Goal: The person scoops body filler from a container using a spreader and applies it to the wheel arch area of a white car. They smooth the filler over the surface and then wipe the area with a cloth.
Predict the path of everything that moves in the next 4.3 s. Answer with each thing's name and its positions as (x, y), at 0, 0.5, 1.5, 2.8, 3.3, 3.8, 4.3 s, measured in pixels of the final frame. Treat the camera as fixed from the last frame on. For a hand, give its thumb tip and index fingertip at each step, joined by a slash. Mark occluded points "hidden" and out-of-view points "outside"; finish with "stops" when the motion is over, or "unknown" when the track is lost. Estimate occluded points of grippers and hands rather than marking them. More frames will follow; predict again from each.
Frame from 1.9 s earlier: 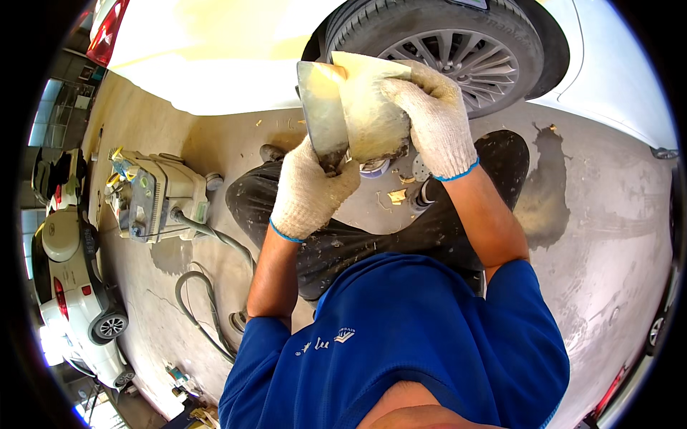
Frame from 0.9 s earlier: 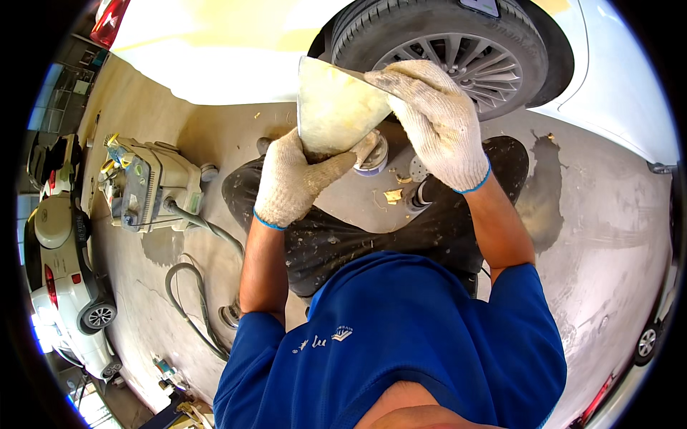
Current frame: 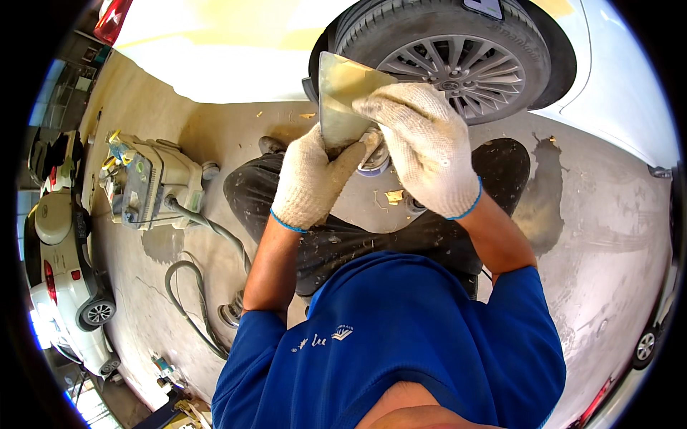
rectangular filler-stained spreader: (378, 94) (380, 81) (385, 69) (401, 65) (387, 100) (379, 74) (378, 82)
right hand: (387, 113)/(369, 93) (395, 109)/(379, 84) (411, 85)/(391, 66) (427, 91)/(414, 65) (386, 126)/(366, 96) (402, 91)/(383, 73) (395, 117)/(377, 92)

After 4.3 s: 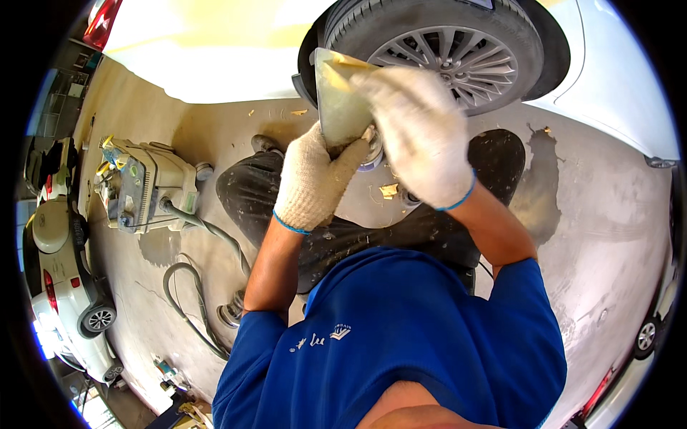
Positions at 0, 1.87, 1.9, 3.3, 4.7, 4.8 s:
triangular putty knife with handle: (341, 103) (325, 101) (322, 98) (334, 83) (337, 94) (337, 96)
rectangular filler-stained spreader: (363, 75) (387, 78) (379, 67) (380, 118) (376, 62) (364, 76)
left hand: (363, 143)/(357, 132) (338, 137)/(333, 132) (335, 136)/(332, 131) (335, 115)/(320, 73) (357, 142)/(351, 119) (363, 138)/(358, 114)
right hand: (382, 110)/(362, 85) (397, 82)/(381, 69) (402, 81)/(386, 69) (398, 83)/(382, 75) (396, 85)/(382, 65) (378, 100)/(364, 82)

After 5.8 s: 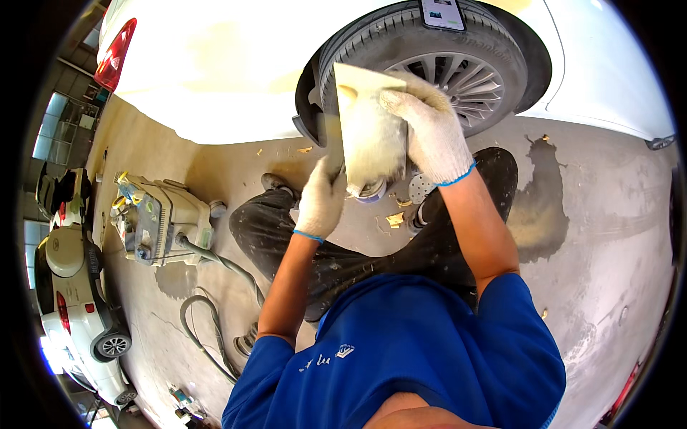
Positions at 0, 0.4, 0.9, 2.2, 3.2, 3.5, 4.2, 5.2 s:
triangular putty knife with handle: (331, 134) (325, 135) (314, 130) (285, 47) (524, 107) (522, 108) (522, 114) (512, 113)
rectangular filler-stained spreader: (371, 123) (371, 111) (346, 114) (389, 152) (485, 167) (485, 173) (485, 175) (485, 181)
smartphone: (441, 12) (441, 12) (441, 12) (441, 12) (441, 12) (441, 12) (432, 5) (426, 5)
left hand: (342, 176)/(330, 156) (337, 165)/(328, 157) (341, 164)/(336, 151) (313, 71)/(328, 75) unknown
right hand: (385, 94)/(373, 81) (378, 116)/(365, 103) (369, 140)/(350, 121) (396, 152)/(377, 145) (500, 164)/(491, 148) (499, 167)/(489, 154) (499, 168)/(491, 154) (496, 172)/(487, 161)

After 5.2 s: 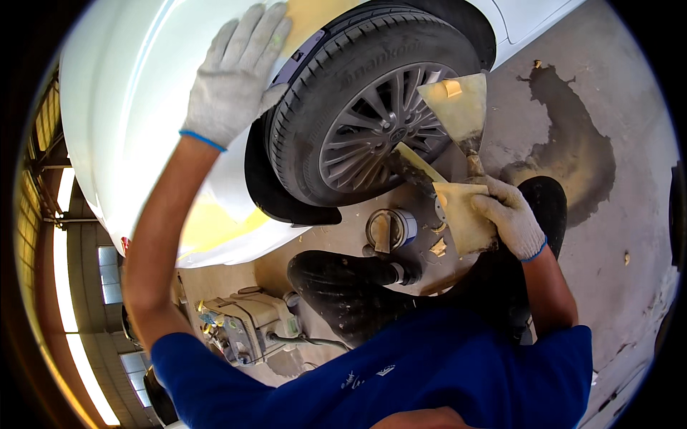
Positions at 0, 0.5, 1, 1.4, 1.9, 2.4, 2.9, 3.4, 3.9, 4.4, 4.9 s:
triangular putty knife with handle: (459, 113) (444, 112) (440, 116) (437, 119) (435, 110) (289, 170) (309, 271) stops
rectangular filler-stained spreader: (466, 217) (457, 219) (451, 214) (449, 215) (445, 213) (421, 172) (330, 15) (294, 62) (314, 65) hidden hidden
left hand: (287, 79)/(294, 16) (314, 47)/outside (275, 75)/(294, 21) (319, 46)/outside (314, 101)/(319, 55) (308, 217)/(321, 208) (324, 290)/(321, 295) stops
right hand: (474, 200)/(461, 191) (463, 201)/(450, 193) (458, 196)/(445, 186) (453, 196)/(443, 187) (453, 201)/(443, 190) (433, 165)/(418, 151) (345, 40)/(314, 32) (296, 44)/(257, 42) (332, 28)/(298, 22) (353, 18)/(326, 7) (376, 20)/(355, 6)

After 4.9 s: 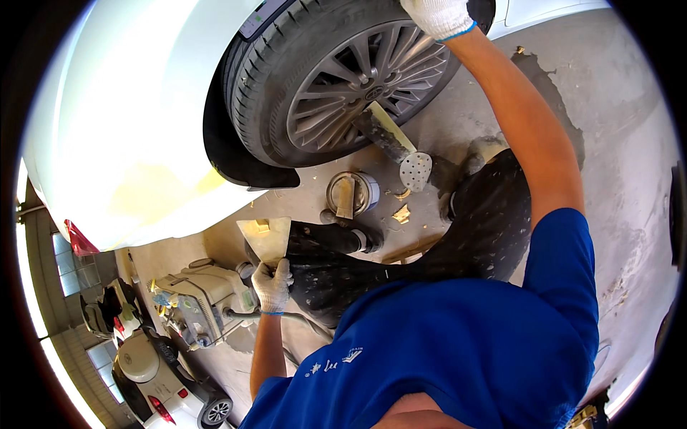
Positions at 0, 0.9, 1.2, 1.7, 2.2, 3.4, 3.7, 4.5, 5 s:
triangular putty knife with handle: (267, 241) (292, 188) (246, 241) (253, 246) (265, 246) (340, 187) stops
rectangular filler-stained spreader: hidden (341, 128) outside (352, 44) (324, 113) (366, 194) stops
long wide steel skimming blade: (384, 131) (384, 131) (384, 131) (384, 131) (384, 131) (384, 131) (380, 135) (317, 200) (273, 190)
left hand: (284, 259)/(283, 263) (327, 208)/(325, 200) (273, 254)/(272, 251) (279, 258)/(280, 260) (301, 252)/(303, 249) (363, 205)/(350, 203) (354, 202)/(336, 199) (348, 176)/(348, 161) (316, 204)/(312, 185)
right hand: outside (347, 183)/(312, 175) outside outside (348, 122)/(325, 111) (380, 165)/(384, 159) (383, 120)/(393, 110) (377, 171)/(378, 137) (372, 238)/(380, 196)

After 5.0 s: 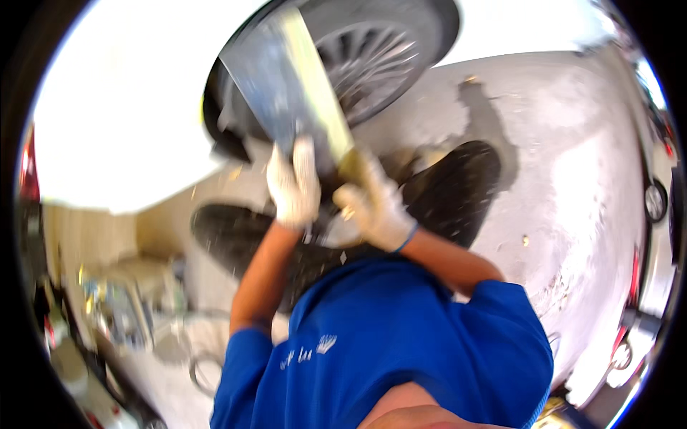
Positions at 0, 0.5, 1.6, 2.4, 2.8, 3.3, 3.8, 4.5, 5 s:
long wide steel skimming blade: (292, 97) hidden outside outside outside outside outside outside outside
left hand: (304, 142)/(298, 131) (352, 185)/(346, 180) outside (325, 2)/outside outside outside (304, 9)/outside outside outside
right hand: (346, 190)/(358, 150) (357, 151)/(356, 104) outside outside outside outside outside outside outside

